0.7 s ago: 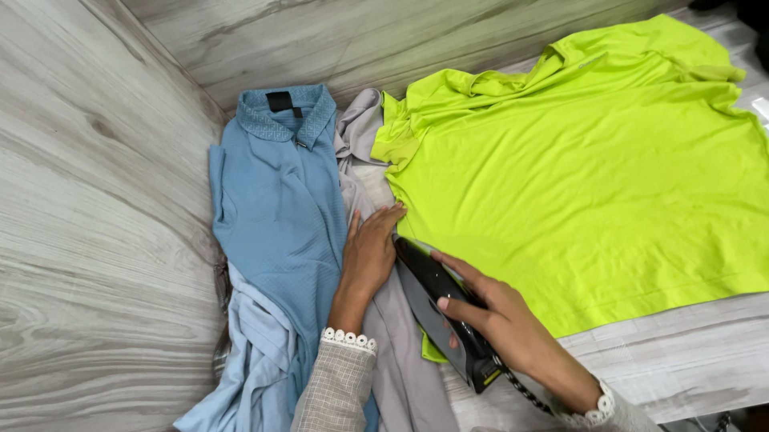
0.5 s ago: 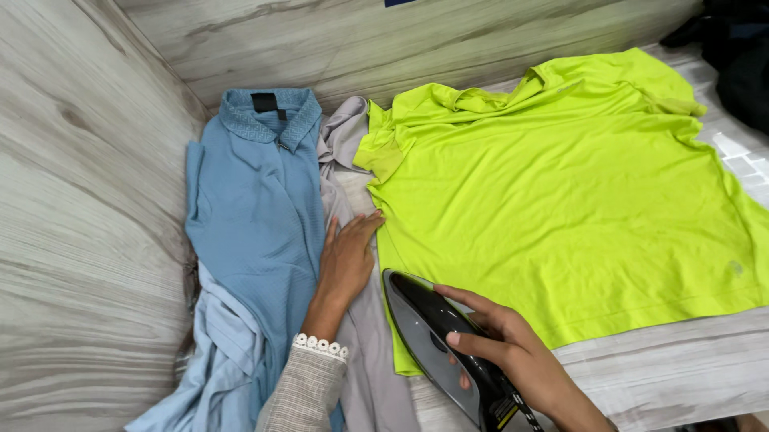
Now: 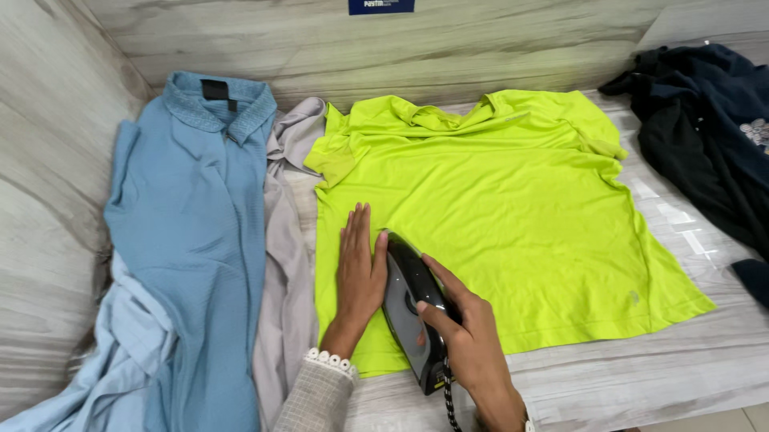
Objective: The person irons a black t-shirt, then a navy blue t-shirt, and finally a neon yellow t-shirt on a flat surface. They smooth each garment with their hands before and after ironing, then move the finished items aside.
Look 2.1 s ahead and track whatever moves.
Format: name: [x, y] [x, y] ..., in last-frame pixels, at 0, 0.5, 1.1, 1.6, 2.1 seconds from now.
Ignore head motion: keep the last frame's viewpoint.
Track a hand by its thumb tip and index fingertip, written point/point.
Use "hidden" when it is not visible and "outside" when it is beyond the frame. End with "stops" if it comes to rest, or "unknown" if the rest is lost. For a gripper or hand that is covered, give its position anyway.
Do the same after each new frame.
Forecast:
black and grey clothes iron: [415, 310] [448, 296] [592, 283] [492, 283] [624, 282]
left hand: [382, 236]/[365, 209] [381, 242]/[365, 213] [378, 252]/[361, 221] [451, 241]/[439, 208] [460, 254]/[449, 220]
right hand: [425, 311]/[427, 263] [453, 305]/[457, 251] [604, 277]/[615, 240] [506, 280]/[505, 238] [632, 274]/[651, 236]

